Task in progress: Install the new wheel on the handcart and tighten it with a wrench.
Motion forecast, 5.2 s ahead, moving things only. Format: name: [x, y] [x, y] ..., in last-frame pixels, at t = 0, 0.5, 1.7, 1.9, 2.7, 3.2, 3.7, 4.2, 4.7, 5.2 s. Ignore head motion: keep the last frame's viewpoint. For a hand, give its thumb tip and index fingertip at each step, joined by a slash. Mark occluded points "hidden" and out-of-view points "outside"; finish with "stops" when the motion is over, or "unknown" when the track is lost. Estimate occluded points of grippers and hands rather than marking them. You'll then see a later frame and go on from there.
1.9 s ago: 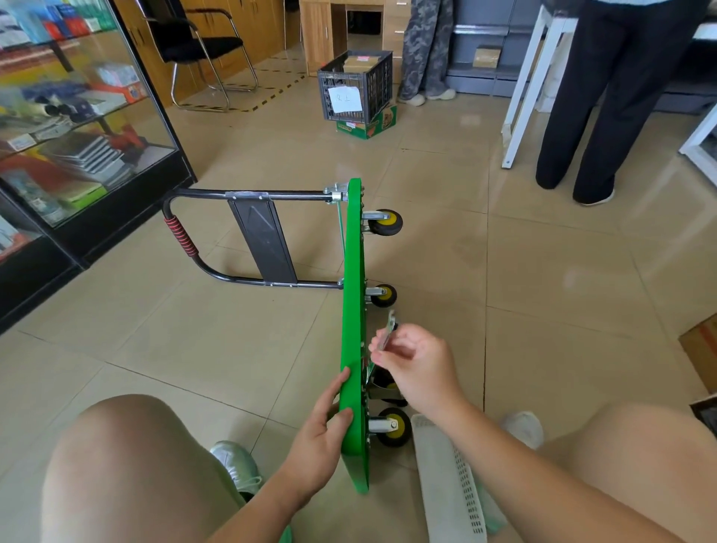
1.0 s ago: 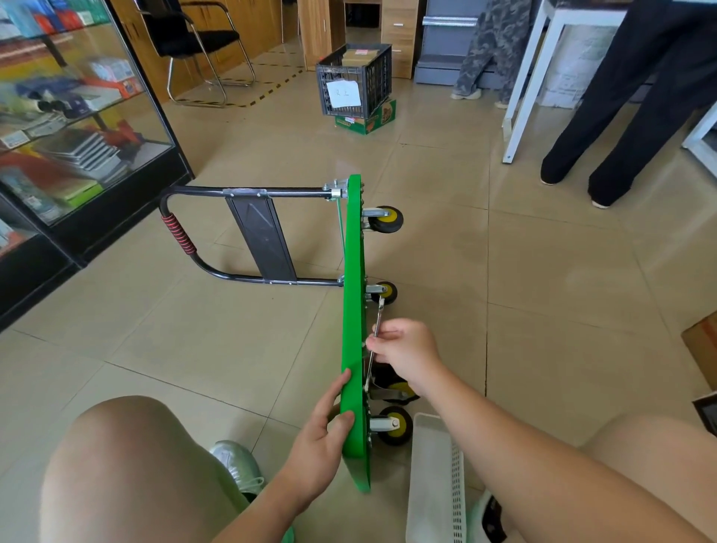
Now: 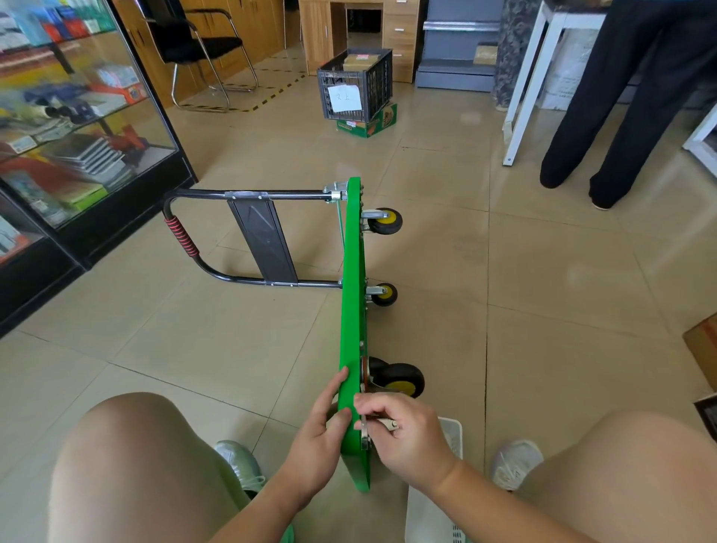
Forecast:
silver open-end wrench: [365, 421] [370, 399] [373, 390] [362, 409] [361, 356] [387, 344] [368, 403] [366, 338] [380, 353] [369, 404]
right hand: [369, 414]/[360, 404] [371, 396]/[364, 384] [371, 396]/[366, 380] [365, 401]/[358, 389] [354, 369]/[354, 357] [380, 355]/[381, 342] [372, 396]/[363, 384] [358, 352]/[358, 341] [376, 370]/[376, 354] [372, 398]/[360, 388]

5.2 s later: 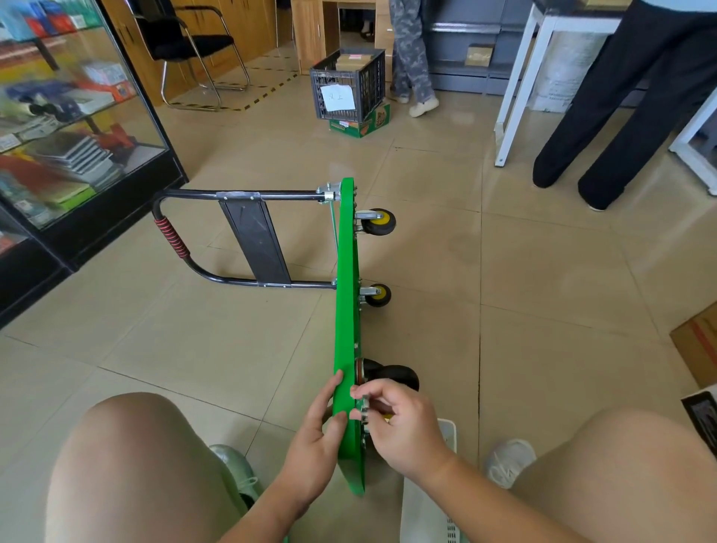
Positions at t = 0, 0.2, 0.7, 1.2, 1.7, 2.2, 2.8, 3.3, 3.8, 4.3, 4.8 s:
silver open-end wrench: [364, 408] [363, 413] [366, 412] [363, 407] [355, 390] [356, 360] [356, 343] [357, 341] [359, 337] [359, 330] [402, 358]
right hand: [367, 401]/[355, 392] [367, 407]/[355, 395] [370, 404]/[358, 390] [368, 401]/[356, 391] [358, 390]/[353, 381] [345, 369]/[343, 352] [348, 348]/[348, 335] [348, 332]/[346, 329] [347, 322]/[347, 318] [350, 321]/[351, 322] [393, 337]/[402, 352]

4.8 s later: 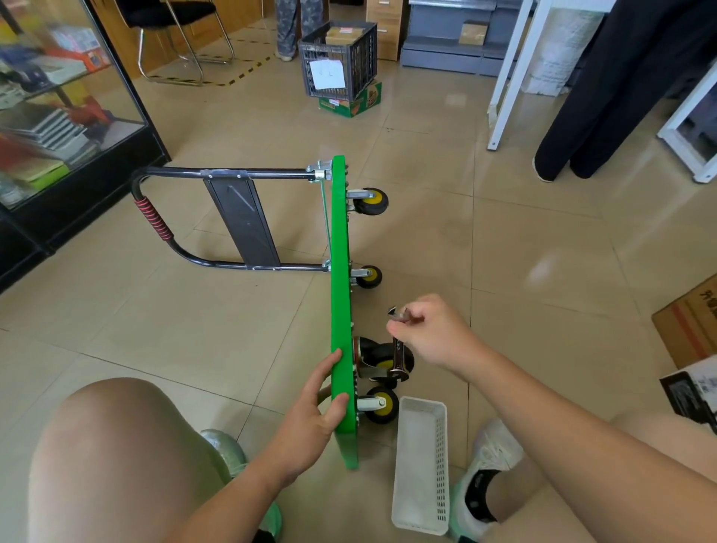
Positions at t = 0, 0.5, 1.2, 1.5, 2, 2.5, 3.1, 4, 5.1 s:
silver open-end wrench: [398, 343] [417, 384] [381, 427] [373, 424] [367, 427] [365, 409] [366, 434] [367, 423] [380, 432]
right hand: [389, 321]/[398, 337] [445, 401]/[436, 395] [393, 452]/[380, 445] [381, 447]/[371, 442] [366, 443]/[363, 432] [376, 435]/[366, 421] [356, 437]/[355, 437] [369, 438]/[364, 423] [376, 448]/[377, 432]

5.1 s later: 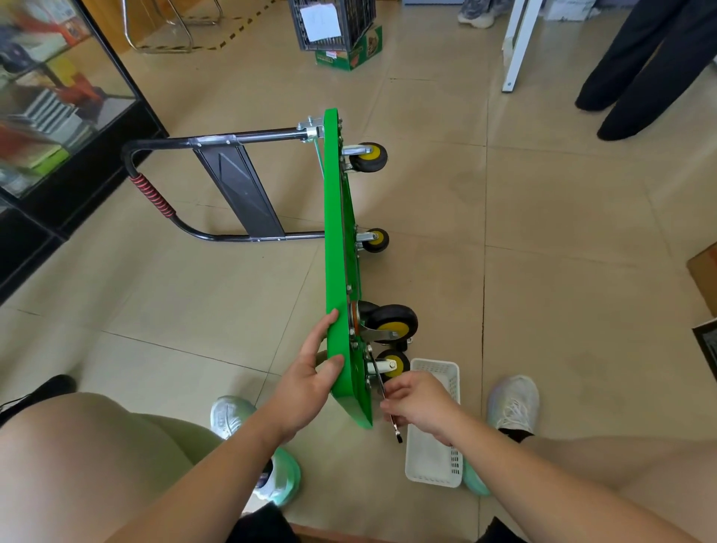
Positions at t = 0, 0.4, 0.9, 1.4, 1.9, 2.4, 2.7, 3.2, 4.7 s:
silver open-end wrench: [384, 394] [372, 389] [366, 392] [386, 404] [368, 389] [368, 387] [381, 404] [372, 391] [368, 392]
right hand: [380, 410]/[381, 394] [368, 407]/[367, 389] [358, 398]/[360, 395] [383, 421]/[383, 407] [364, 405]/[363, 390] [358, 382]/[359, 386] [375, 413]/[376, 406] [367, 408]/[366, 394] [364, 405]/[362, 394]

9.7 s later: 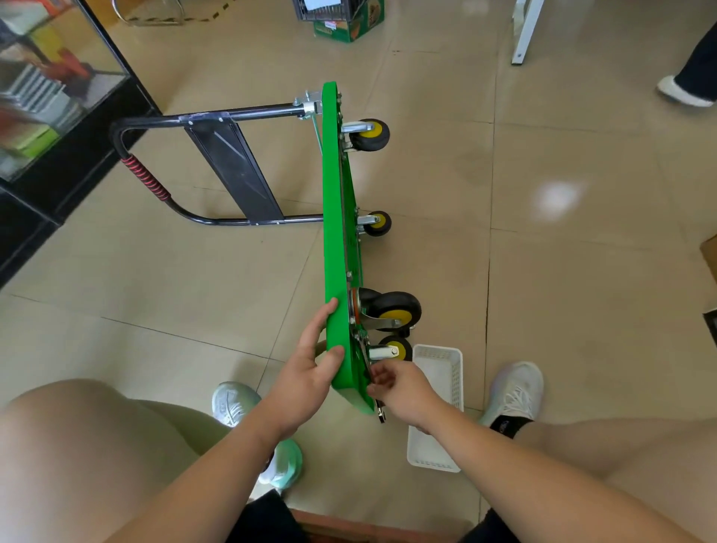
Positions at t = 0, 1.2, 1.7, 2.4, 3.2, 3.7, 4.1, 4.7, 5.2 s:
silver open-end wrench: [372, 381] [374, 392] [376, 375] [372, 369] [374, 383] [372, 393] [373, 394] [370, 398] [394, 392]
left hand: [337, 347]/[341, 301] [351, 350]/[337, 299] [351, 347]/[339, 298] [359, 346]/[341, 296] [357, 355]/[342, 302] [356, 361]/[340, 306] [358, 363]/[342, 307] stops
right hand: [369, 391]/[367, 380] [365, 398]/[366, 396] [373, 388]/[372, 375] [367, 373]/[368, 366] [368, 377]/[366, 379] [364, 380]/[360, 384] [365, 380]/[361, 383] [364, 383]/[361, 388] [385, 389]/[390, 389]

